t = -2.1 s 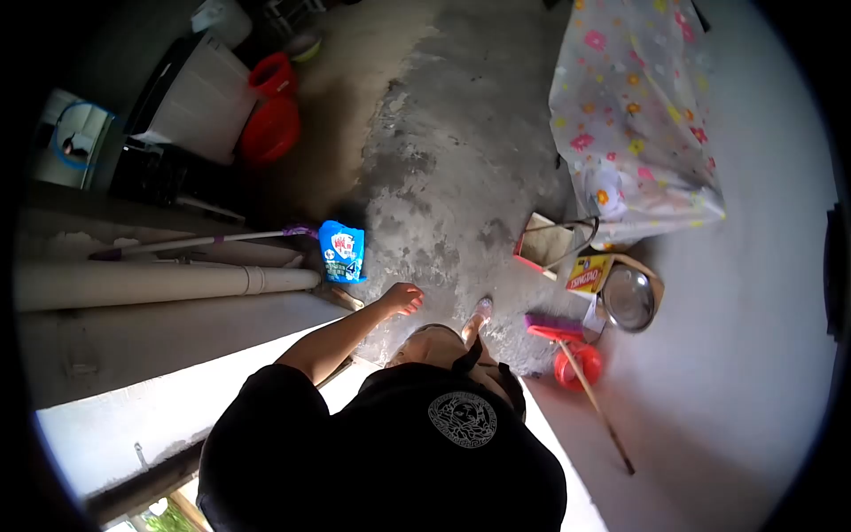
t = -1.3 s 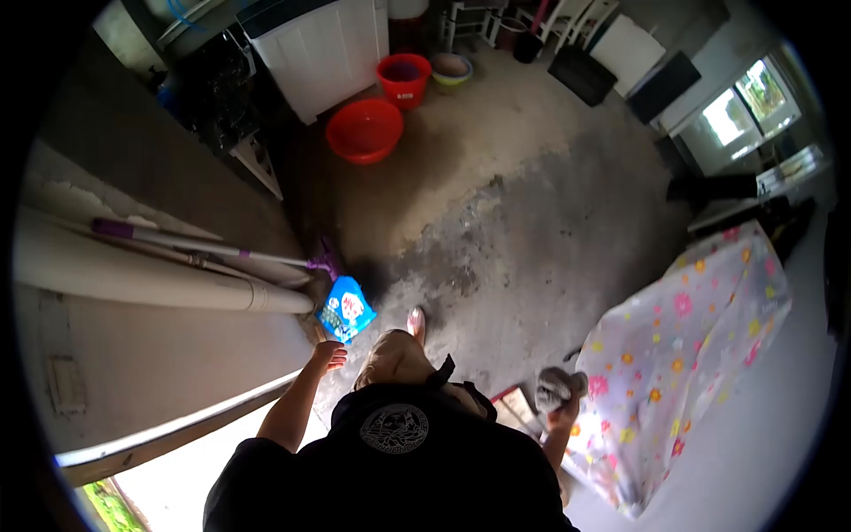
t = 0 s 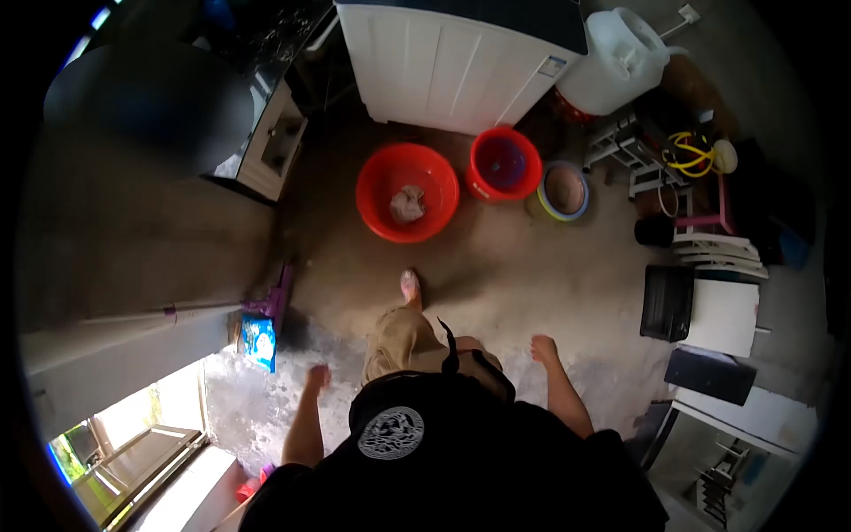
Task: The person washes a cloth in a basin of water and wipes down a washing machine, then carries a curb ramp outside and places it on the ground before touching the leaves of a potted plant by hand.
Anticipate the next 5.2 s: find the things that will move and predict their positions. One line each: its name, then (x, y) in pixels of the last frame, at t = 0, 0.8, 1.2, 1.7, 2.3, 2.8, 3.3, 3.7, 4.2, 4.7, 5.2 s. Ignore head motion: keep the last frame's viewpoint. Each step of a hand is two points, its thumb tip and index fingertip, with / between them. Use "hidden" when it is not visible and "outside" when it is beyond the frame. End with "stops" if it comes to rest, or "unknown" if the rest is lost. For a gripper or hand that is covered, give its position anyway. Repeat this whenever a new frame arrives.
small translucent blue basin: (501, 162) (501, 162) (495, 168) (509, 159) (516, 171) (480, 183) (438, 187) (424, 176) (486, 154) (507, 175) (507, 166)
left hand: (328, 368)/(330, 371) (471, 335)/(471, 341) (485, 317)/(486, 321) (466, 313)/(468, 316) (468, 321)/(471, 324) (464, 319)/(467, 321) (455, 325)/(458, 325) (445, 317)/(448, 315) (433, 283)/(436, 283) (422, 220)/(425, 221) (402, 214)/(394, 207)
right hand: (530, 335)/(530, 333) (526, 170)/(525, 172) (516, 179)/(515, 183) (510, 169)/(515, 169) (531, 184)/(532, 184) (505, 180)/(504, 178) (450, 184)/(454, 182) (438, 183)/(438, 179) (503, 163)/(506, 161) (520, 168)/(522, 170) (408, 208)/(404, 199)

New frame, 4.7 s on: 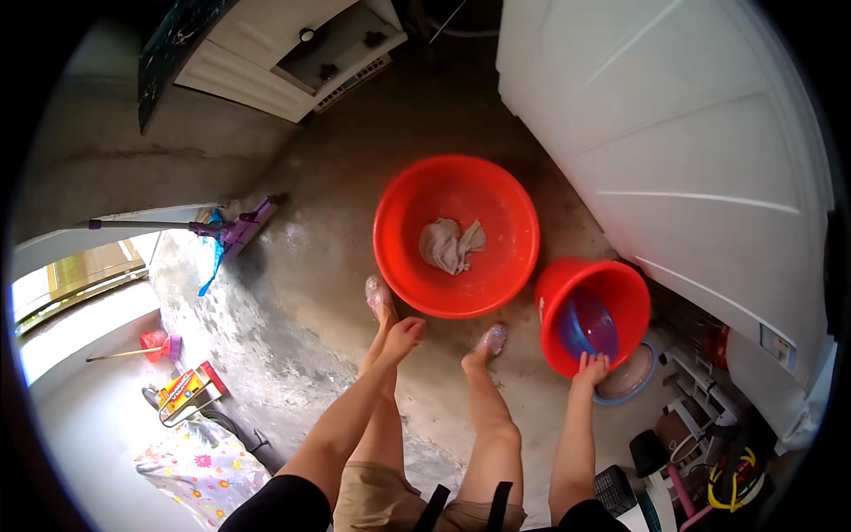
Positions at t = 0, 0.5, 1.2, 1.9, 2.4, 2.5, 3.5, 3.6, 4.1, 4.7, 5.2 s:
gray cloth: (449, 245) (449, 245) (458, 204) (461, 219) (427, 218) (438, 214) (449, 228) (456, 223) (427, 224) (447, 221) (456, 232)
left hand: (420, 323)/(426, 323) (428, 259)/(428, 241) (440, 198)/(430, 193) (450, 205)/(452, 208) (432, 196)/(442, 205) (437, 203)/(446, 205) (448, 216)/(451, 216) (442, 212)/(449, 214) (433, 211)/(442, 213) (435, 204)/(443, 209) (451, 212)/(459, 216)
right hand: (603, 354)/(603, 354) (443, 255)/(449, 240) (468, 205)/(483, 193) (467, 203)/(475, 206) (415, 230)/(420, 223) (424, 223)/(430, 222) (451, 208)/(459, 213) (459, 206)/(468, 206) (408, 238)/(414, 234) (444, 221)/(450, 210) (458, 218)/(455, 211)

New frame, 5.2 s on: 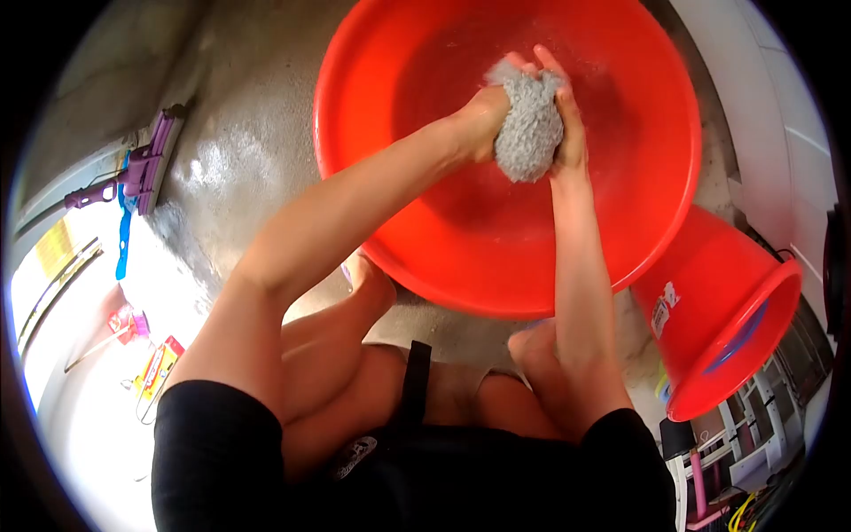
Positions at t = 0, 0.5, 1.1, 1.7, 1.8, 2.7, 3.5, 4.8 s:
gray cloth: (527, 122) (511, 114) (529, 161) (547, 221) (542, 214) hidden hidden hidden
left hand: (525, 70)/(545, 84) (516, 65)/(548, 93) (596, 148)/(619, 150) (559, 318)/(573, 307) (547, 303)/(558, 298) (542, 145)/(535, 83) (532, 148)/(537, 85) (522, 126)/(538, 88)
right hand: (554, 84)/(541, 67) (497, 111)/(514, 111) (610, 81)/(586, 63) (513, 175)/(502, 186) (509, 172)/(497, 177) unknown

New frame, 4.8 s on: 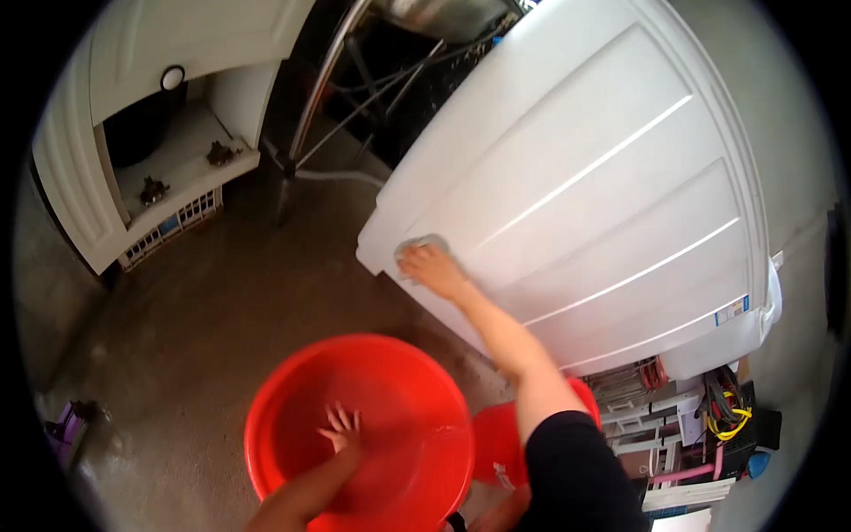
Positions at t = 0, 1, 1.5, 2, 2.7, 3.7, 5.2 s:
gray cloth: (420, 249) (571, 280) (508, 336) (737, 244) (691, 286) (624, 306) (353, 250)
left hand: (355, 437)/(354, 410) (373, 448)/(358, 409) unknown
right hand: (414, 269)/(400, 258) (591, 281)/(583, 270) (514, 338)/(500, 336) (725, 248)/(731, 240) (695, 291)/(706, 283) (620, 318)/(620, 309) (357, 244)/(353, 236)

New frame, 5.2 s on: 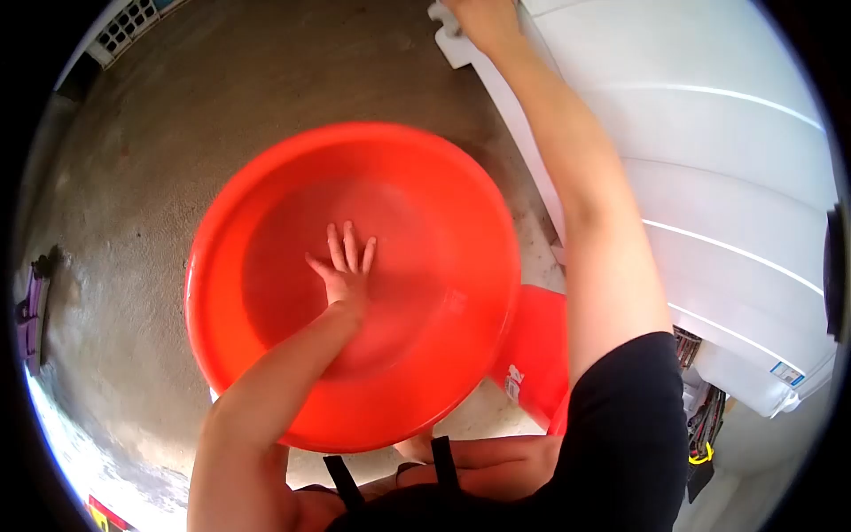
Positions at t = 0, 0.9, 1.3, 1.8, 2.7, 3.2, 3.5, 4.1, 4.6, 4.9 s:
gray cloth: (443, 16) outside hidden (511, 194) (322, 259) (360, 282) (385, 278) (358, 245) (351, 225) (319, 298)
left hand: (361, 289)/(368, 237) (364, 292)/(371, 240) (352, 286)/(371, 237) (346, 299)/(359, 259) (288, 242)/(279, 236) (337, 260)/(352, 254) (338, 268)/(326, 251) (347, 275)/(350, 221) (329, 246)/(305, 216) (325, 236)/(330, 247)
right hand: (453, 9)/outside outside unknown

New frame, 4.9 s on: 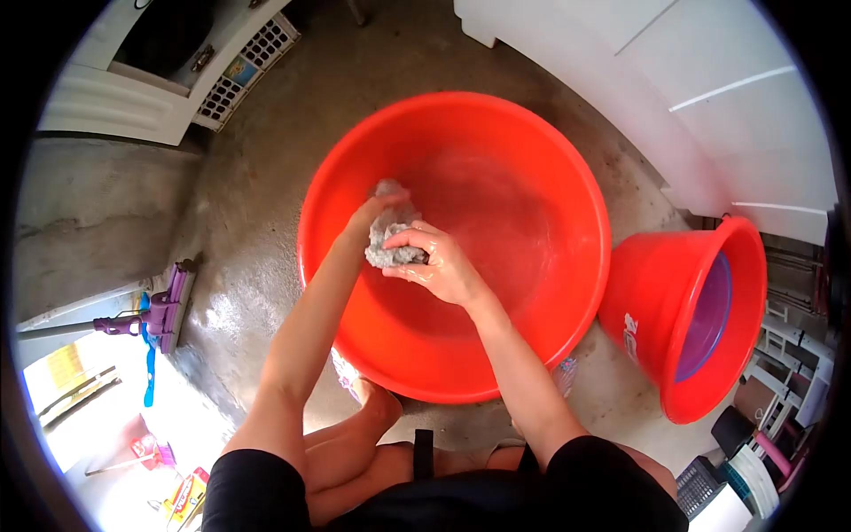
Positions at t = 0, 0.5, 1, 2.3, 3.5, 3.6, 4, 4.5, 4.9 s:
gray cloth: (392, 231) (439, 244) (429, 251) (495, 344) hidden hidden hidden hidden hidden
left hand: (402, 192)/(415, 205) (427, 220)/(446, 227) (417, 207)/(441, 215) (553, 409)/(557, 402) unknown
right hand: (391, 274)/(388, 249) (470, 210)/(446, 206) (421, 242)/(441, 228) (458, 349)/(445, 358) unknown

